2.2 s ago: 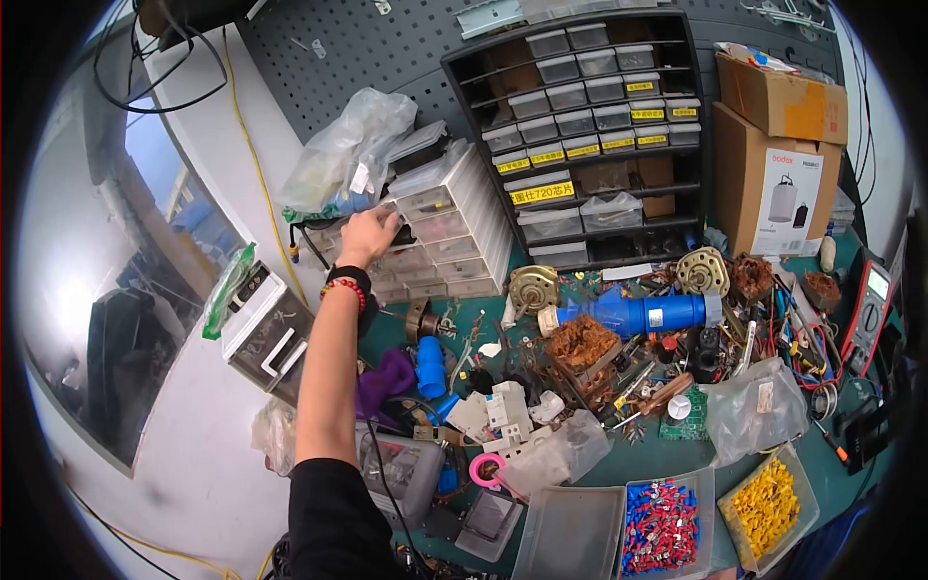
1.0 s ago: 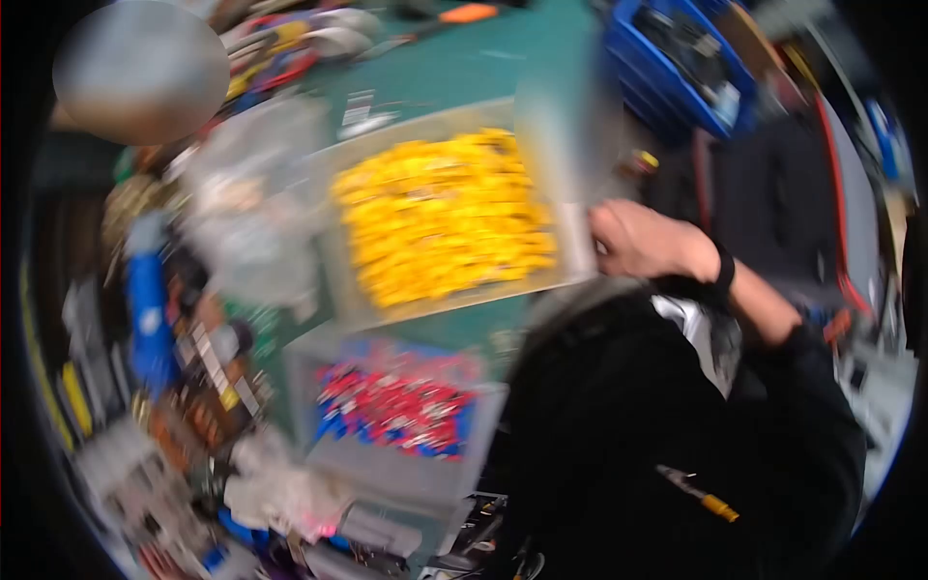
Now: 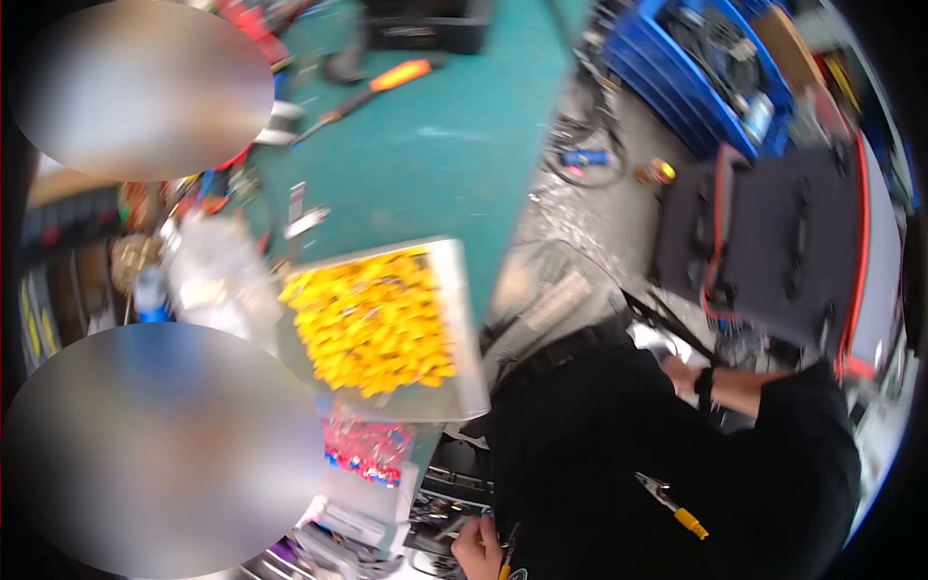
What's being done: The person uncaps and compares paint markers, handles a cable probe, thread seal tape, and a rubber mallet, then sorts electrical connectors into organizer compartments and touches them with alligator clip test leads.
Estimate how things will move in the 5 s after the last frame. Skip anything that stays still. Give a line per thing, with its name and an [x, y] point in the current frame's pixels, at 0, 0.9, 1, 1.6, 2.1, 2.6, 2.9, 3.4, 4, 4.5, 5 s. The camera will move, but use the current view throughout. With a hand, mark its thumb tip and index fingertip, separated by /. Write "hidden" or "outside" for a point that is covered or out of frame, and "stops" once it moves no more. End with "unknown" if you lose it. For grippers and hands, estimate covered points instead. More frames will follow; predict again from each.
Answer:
left hand: [488, 524]/[494, 524] [530, 523]/[533, 517] [544, 521]/[548, 516] [617, 438]/[624, 433] [637, 410]/[646, 407] [615, 419]/[624, 409] [601, 429]/[609, 414] [594, 462]/[610, 459] [564, 441]/[566, 439] [570, 429]/[566, 427] [575, 446]/[573, 445]
right hand: [653, 380]/[660, 374] [481, 276]/[477, 265] [485, 261]/[480, 250] [522, 187]/[514, 178] [530, 190]/[522, 182] [537, 197]/[529, 188] [536, 214]/[529, 206] [531, 237]/[524, 230] [522, 248]/[516, 241] [542, 240]/[537, 233] [553, 265]/[548, 259]

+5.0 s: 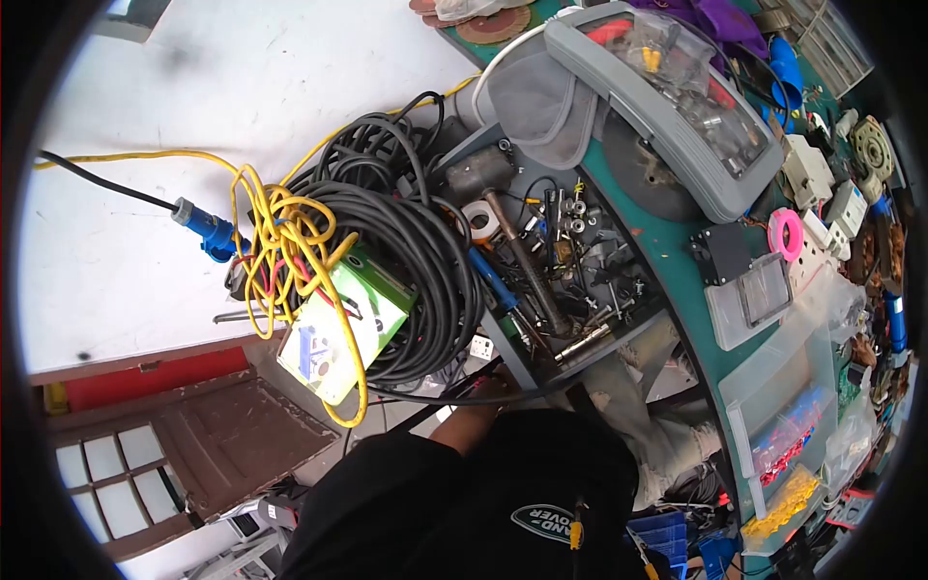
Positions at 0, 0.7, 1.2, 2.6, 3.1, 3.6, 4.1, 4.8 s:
white thread seal tape spool: [480, 220] [480, 220] [480, 220] [679, 424] [684, 468] [685, 479] [695, 486] [694, 486]
orange tape cover ring: [483, 238] [483, 238] hidden [689, 410] [692, 447] [659, 498] stops
left hand: [489, 395]/[488, 389] [512, 399]/[509, 396] [492, 270]/[490, 258] [665, 421]/[669, 394] [662, 463]/[685, 424] [658, 449]/[680, 443] [663, 468]/[699, 465] [656, 480]/[687, 478]
right hand: [654, 465]/[657, 462] [646, 478]/[648, 474] [635, 491]/[637, 486] [648, 515]/[651, 508] [678, 485]/[701, 460] [669, 484]/[705, 485] [664, 525]/[694, 488] [680, 514]/[689, 488]

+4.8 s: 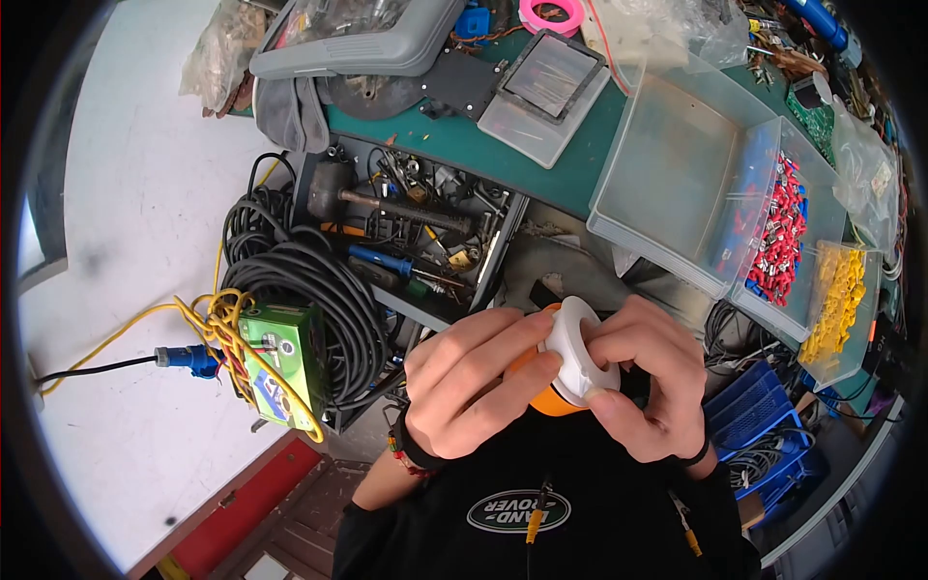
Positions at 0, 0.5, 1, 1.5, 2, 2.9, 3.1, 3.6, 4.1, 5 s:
white thread seal tape spool: [581, 352] [593, 346] [598, 348] [599, 344] [619, 368] [637, 349] [624, 329] [622, 336] [639, 339] [599, 324]
orange tape cover ring: [552, 389] [572, 393] [572, 397] [563, 384] [543, 431] [570, 406] [572, 388] [560, 391] [560, 386] [532, 392]
left hand: [544, 365]/[550, 347] [552, 373]/[564, 349] [548, 371]/[568, 347] [553, 338]/[548, 319] [576, 383]/[568, 361] [591, 356]/[607, 306] [602, 329]/[618, 262] [596, 339]/[623, 290] [595, 337]/[619, 290] [543, 308]/[548, 253]
right hand: [587, 399]/[596, 357] [599, 376]/[608, 349] [602, 376]/[607, 338] [606, 384]/[604, 341] [627, 393]/[626, 374] [633, 400]/[645, 363] [621, 375]/[630, 329] [631, 367]/[634, 337] [663, 373]/[684, 365] [636, 362]/[648, 349]

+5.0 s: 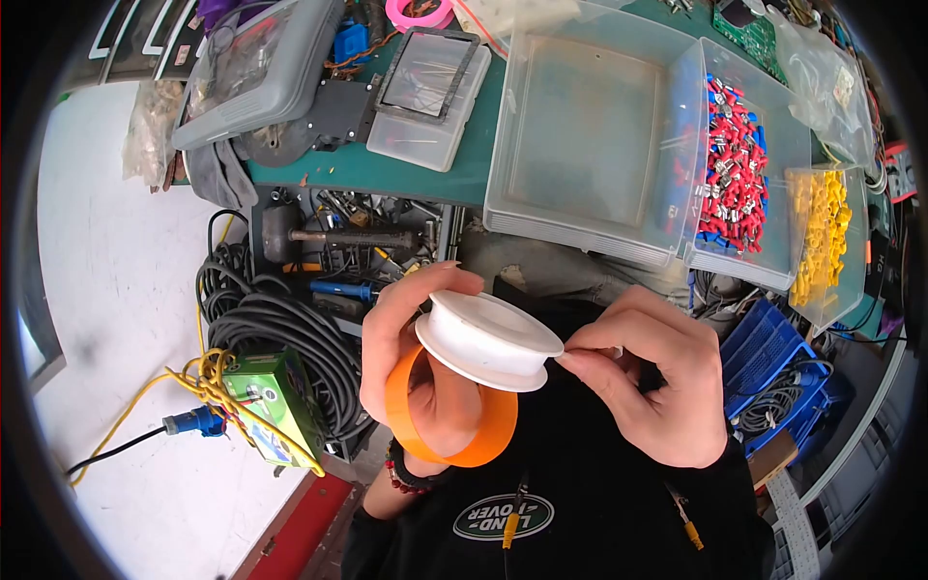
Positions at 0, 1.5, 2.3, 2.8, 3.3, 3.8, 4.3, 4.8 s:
white thread seal tape spool: [489, 341] [553, 343] [568, 347] [549, 321] [545, 328] [509, 321] [520, 357] [524, 337]
orange tape cover ring: [451, 415] [499, 391] [520, 399] [510, 381] [516, 368] [500, 345] [521, 328] [514, 315]
left hand: [451, 325]/[435, 270] [526, 336]/[536, 280] [551, 344]/[570, 289] [519, 318]/[525, 257] [507, 323]/[513, 256] [482, 338]/[486, 285] [470, 371]/[488, 296] [487, 350]/[476, 305]
right hand: [572, 360]/[582, 344] [603, 380]/[610, 371] [583, 360]/[603, 303] [559, 377]/[580, 303] [564, 373]/[581, 318] [528, 408]/[542, 328] [569, 363]/[572, 309] [552, 341]/[544, 290]

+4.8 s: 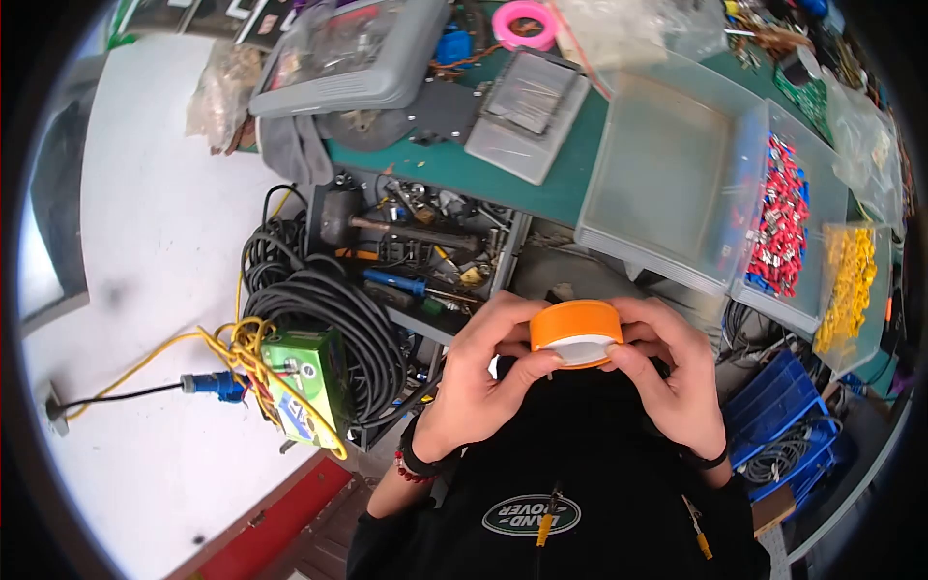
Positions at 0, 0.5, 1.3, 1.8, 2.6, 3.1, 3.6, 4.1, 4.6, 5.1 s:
white thread seal tape spool: [577, 349] [468, 268] [365, 167] stops
orange tape cover ring: [576, 326] [483, 269] [383, 160] stops
black rubber mallet: [392, 229] [392, 229] [392, 229] [392, 229] [392, 229] [392, 229] [392, 229] [392, 229] [362, 243] [353, 233]
left hand: [554, 352]/[548, 310] [418, 271]/[419, 260] [442, 256]/[431, 239] [401, 253]/[393, 250] [392, 162]/[383, 161] [449, 200]/[402, 178] [479, 243]/[443, 217] [458, 252]/[452, 230] [395, 232]/[329, 240] [345, 221]/[356, 223]
right hand: [611, 352]/[611, 305] [586, 354]/[583, 312] [519, 342]/[517, 308] [507, 365]/[502, 333] [565, 348]/[562, 316] [563, 320]/[562, 289] [567, 301]/[567, 271] [580, 297]/[577, 266] [580, 302]/[579, 269] [596, 312]/[598, 278]

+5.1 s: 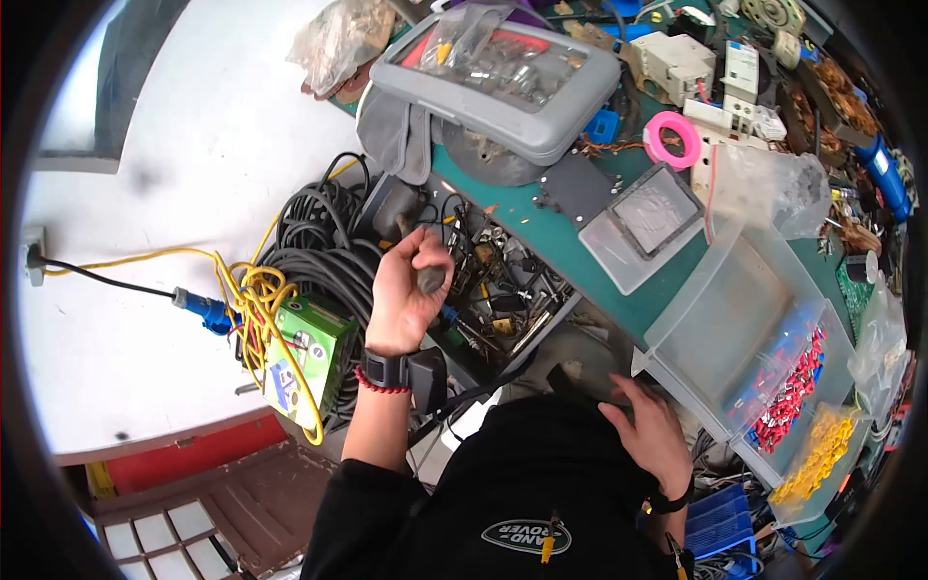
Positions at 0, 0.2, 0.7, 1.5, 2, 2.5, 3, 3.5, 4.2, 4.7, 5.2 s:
black rubber mallet: [409, 235] [405, 233] [356, 265] [836, 472] [820, 545] [815, 524] hidden hidden hidden hidden hidden
left hand: [419, 230]/[429, 236] [408, 228]/[405, 257] [409, 349]/[417, 366] outside/[781, 540] unknown
right hand: [609, 407]/[622, 377] [611, 422]/[624, 393] [608, 469]/[617, 435] [680, 562]/[699, 547] outside/[725, 564] outside unknown

